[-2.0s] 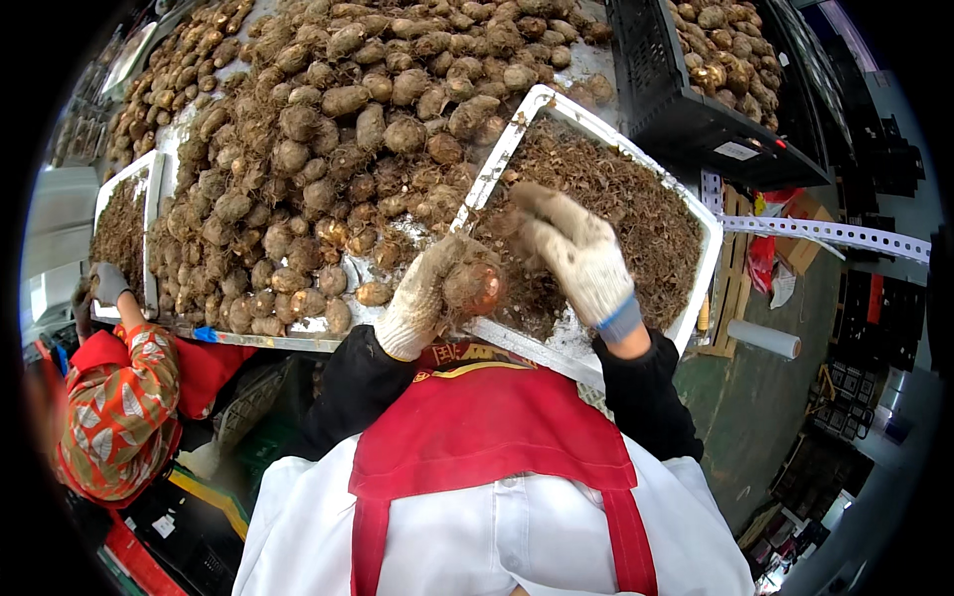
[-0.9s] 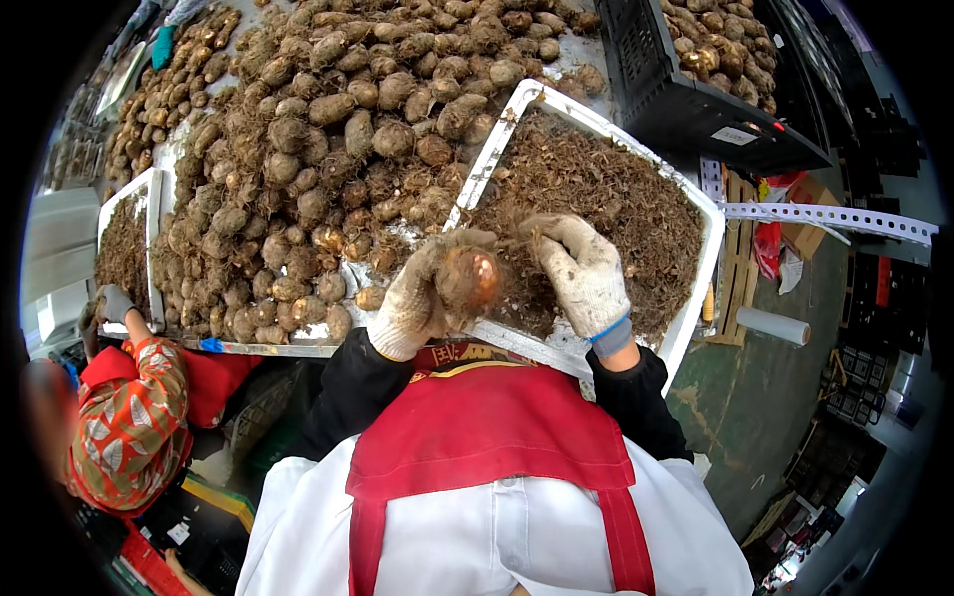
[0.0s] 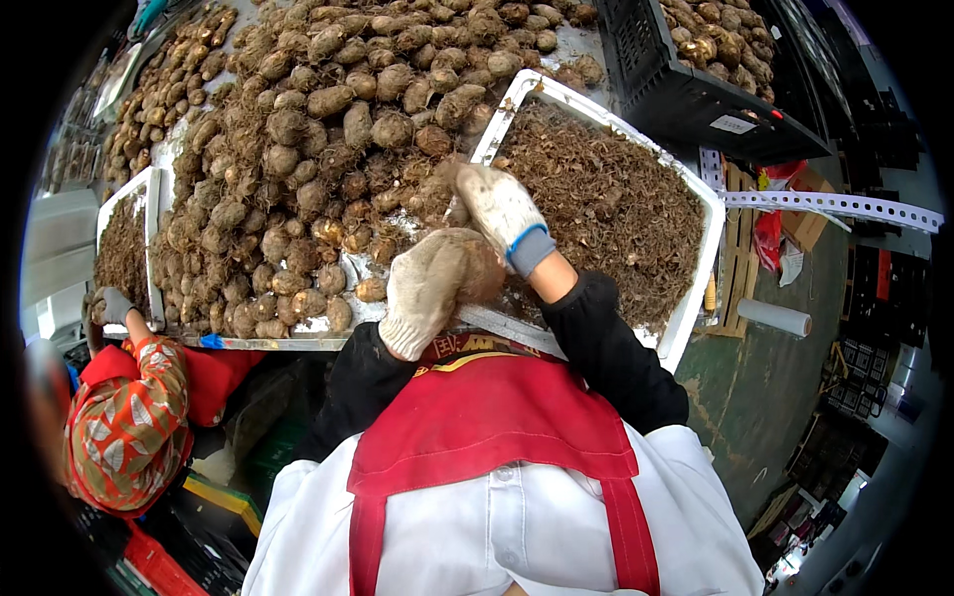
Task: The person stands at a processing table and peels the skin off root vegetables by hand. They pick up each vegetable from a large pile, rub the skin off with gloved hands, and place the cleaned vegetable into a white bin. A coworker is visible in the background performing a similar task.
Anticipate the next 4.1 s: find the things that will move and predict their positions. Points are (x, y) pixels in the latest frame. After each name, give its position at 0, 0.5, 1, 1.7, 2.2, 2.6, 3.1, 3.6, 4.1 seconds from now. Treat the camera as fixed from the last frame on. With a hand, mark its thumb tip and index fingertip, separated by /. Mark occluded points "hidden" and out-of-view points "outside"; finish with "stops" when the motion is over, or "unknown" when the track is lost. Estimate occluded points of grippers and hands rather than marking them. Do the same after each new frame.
round hairy taro with orange tip: (477, 271) (465, 241) (415, 282) (305, 377) (332, 355) (343, 346) (336, 345) (335, 343) (320, 329)
left hand: (452, 239)/(462, 237) (421, 204)/(463, 210) (392, 263)/(420, 237) (275, 373)/(292, 364) (301, 348)/(309, 334) (310, 340)/(322, 334) (309, 342)/(318, 337) (314, 337)/(323, 326) (285, 323)/(326, 306)
right hand: (465, 194)/(457, 183) (536, 203)/(488, 193) (524, 183)/(493, 176) (548, 186)/(503, 189) (549, 202)/(511, 205) (530, 198)/(492, 207) (517, 200)/(479, 215) (514, 200)/(477, 215) (496, 215)/(478, 208)

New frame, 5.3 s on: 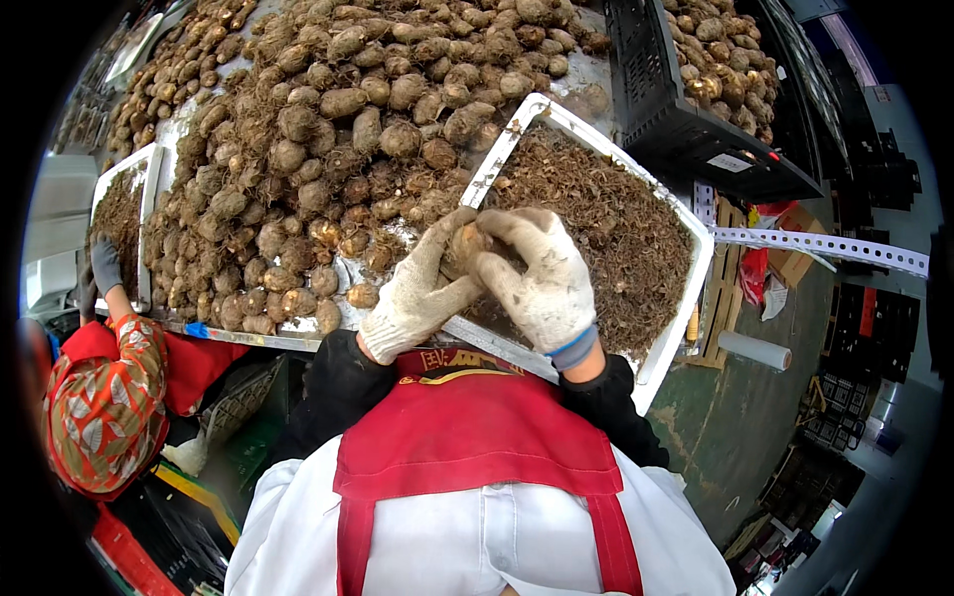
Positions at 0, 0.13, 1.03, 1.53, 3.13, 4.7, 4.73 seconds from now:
round hairy taro with orange tip: (470, 247) (470, 245) (467, 262) (456, 270) (274, 366) (330, 356) (330, 356)
left hand: (479, 276)/(464, 218) (475, 275)/(456, 215) (437, 235)/(468, 238) (426, 226)/(473, 254) (248, 361)/(265, 357) (293, 338)/(310, 338) (293, 339)/(310, 340)
right hand: (489, 258)/(494, 232) (481, 268)/(484, 250) (524, 292)/(522, 280) (509, 262)/(506, 250) (476, 264)/(464, 247) (496, 265)/(489, 251) (497, 266)/(490, 253)

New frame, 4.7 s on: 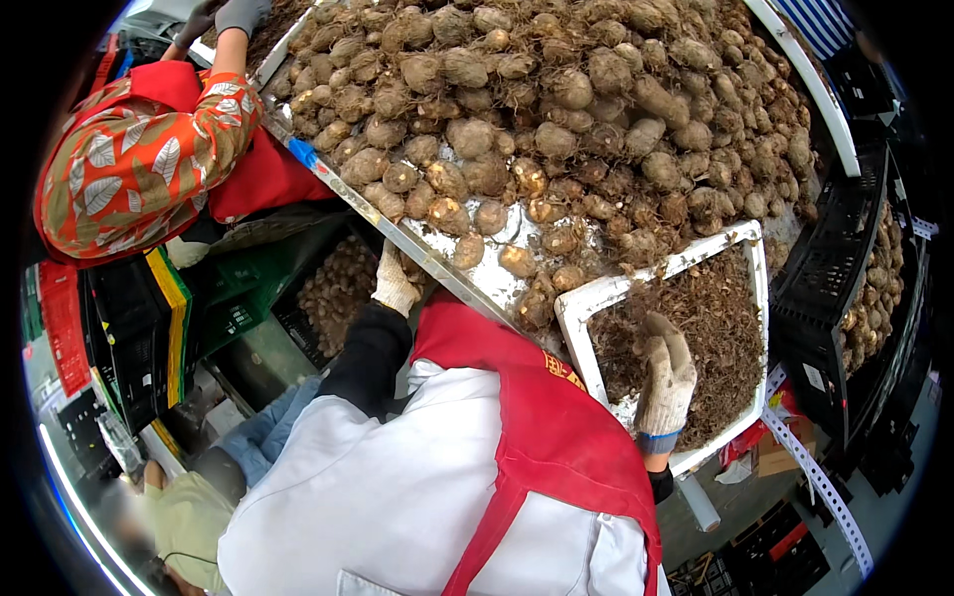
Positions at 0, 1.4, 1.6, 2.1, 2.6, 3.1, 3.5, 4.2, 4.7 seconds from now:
round hairy taro with orange tip: (413, 268) (410, 249) (476, 260) hidden hidden hidden hidden hidden hidden
small oval brown taro: (546, 209) (546, 209) (546, 209) (546, 209) (572, 238) (603, 273) (615, 284) (633, 300) (627, 327)
left hand: (389, 226)/(406, 240) (386, 210)/(435, 225) (452, 210)/(493, 229) outside (533, 221)/(542, 189) (594, 279)/(611, 265) (644, 288)/(641, 278) (647, 245)/(659, 285) (656, 292)/(650, 345)
right hand: (656, 339)/(650, 318) (642, 333)/(635, 310) (638, 339)/(633, 317) (654, 352)/(650, 329) (642, 347)/(636, 322) (624, 325)/(640, 303) (661, 307)/(661, 285) (670, 358)/(690, 327) (684, 332)/(661, 320)

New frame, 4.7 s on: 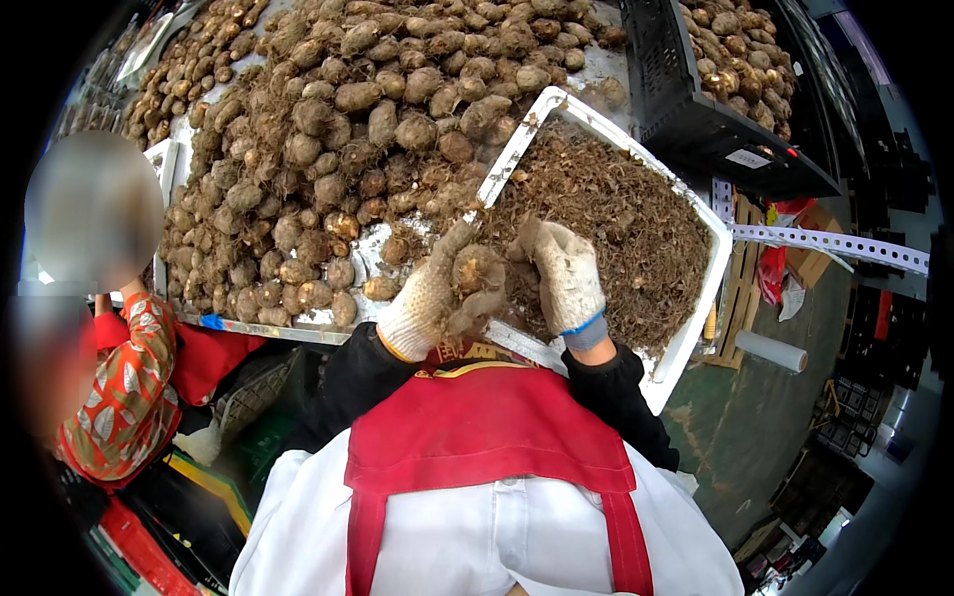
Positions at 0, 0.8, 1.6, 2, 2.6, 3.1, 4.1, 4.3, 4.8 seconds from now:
small oval brown taro: (475, 271) (378, 275) (340, 345) (351, 350) (363, 316) (390, 312) (329, 352) (345, 339) hidden
left hand: (459, 227)/(490, 271) (338, 255)/(357, 253) (300, 331)/(313, 327) (318, 330)/(326, 327) (319, 295)/(357, 287) (355, 280)/(385, 269) (307, 349)/(310, 345) (308, 327)/(319, 324) (308, 325)/(319, 321)
right hand: (525, 234)/(507, 241) (486, 262)/(473, 242) (473, 271)/(460, 262) (473, 274)/(463, 267) (389, 312)/(369, 295) (392, 305)/(383, 290) (454, 273)/(443, 251) (455, 275)/(445, 253) (452, 280)/(440, 261)

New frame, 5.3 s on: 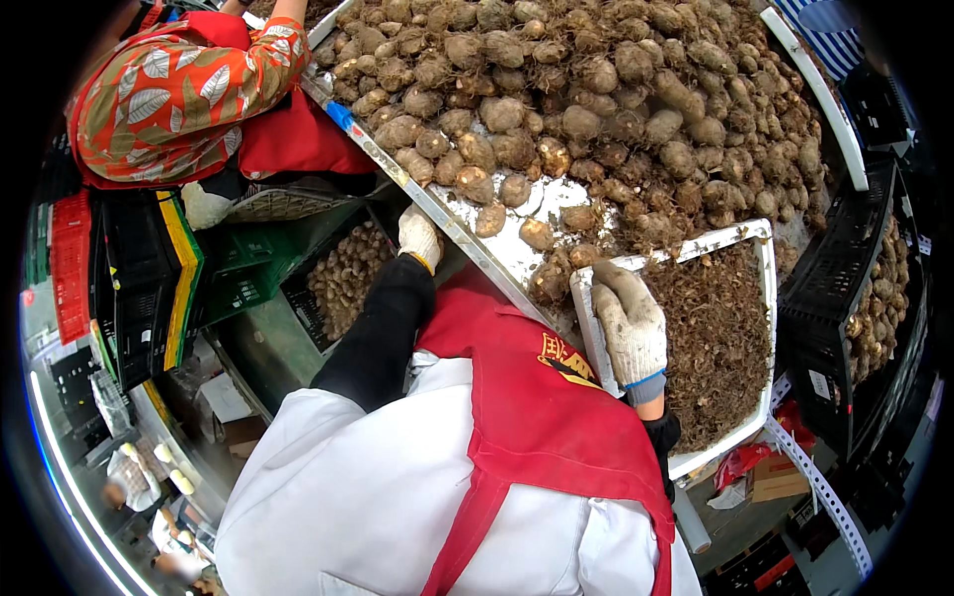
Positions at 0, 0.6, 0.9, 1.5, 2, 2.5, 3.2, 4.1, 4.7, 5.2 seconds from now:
small oval brown taro: hidden (441, 231) (502, 230) (570, 246) (574, 244) (603, 267) (636, 267) hidden hidden hidden
brown taro with pale yellow patch: (553, 155) (553, 155) (553, 155) (553, 155) (553, 155) (553, 155) (553, 155) (553, 155) (556, 160) (575, 193)
left hand: (416, 195)/(431, 199) (418, 199)/(435, 204) (481, 182)/(506, 191) (563, 213)/(573, 212) (565, 203)/(590, 211) (601, 255)/(607, 244) (584, 241)/(600, 234) (525, 194)/(533, 208) (551, 171)/(540, 141) (563, 185)/(567, 178)
right hand: (606, 291)/(602, 268) (610, 293)/(606, 269) (590, 282)/(582, 254) (582, 267)/(579, 243) (573, 279)/(600, 237) (594, 292)/(621, 246) (637, 297)/(662, 254) (809, 340)/(829, 326) (657, 319)/(679, 287) (638, 302)/(654, 267)

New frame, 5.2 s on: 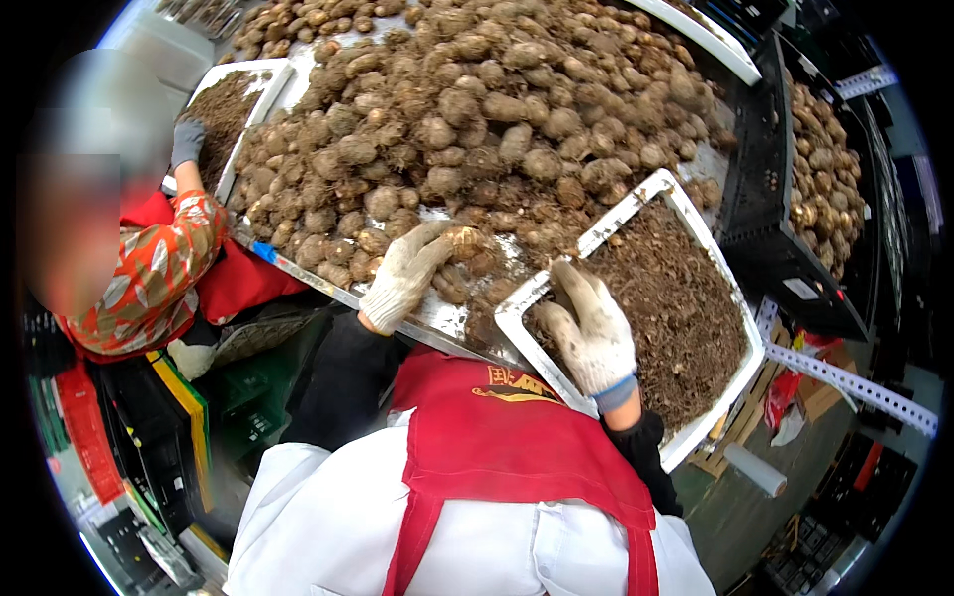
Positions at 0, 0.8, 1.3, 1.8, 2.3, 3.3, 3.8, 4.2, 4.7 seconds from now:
brown taro with pale yellow patch: (464, 243) (560, 278) (567, 292) (609, 300) (558, 283) (549, 288) (546, 307) hidden hidden
left hand: (448, 241)/(456, 231) (537, 259)/(549, 253) (543, 273)/(554, 266) (545, 264)/(548, 266) (541, 248)/(572, 270) (558, 309)/(556, 259) (545, 309)/(551, 284) (346, 50)/(379, 45) (468, 228)/(459, 206)
right hand: (547, 313)/(549, 276) (572, 280)/(554, 251) (594, 296)/(581, 264) (637, 302)/(609, 267) (616, 292)/(623, 251) (616, 292)/(617, 276) (607, 301)/(601, 286) (612, 310)/(604, 294) (576, 325)/(570, 309)

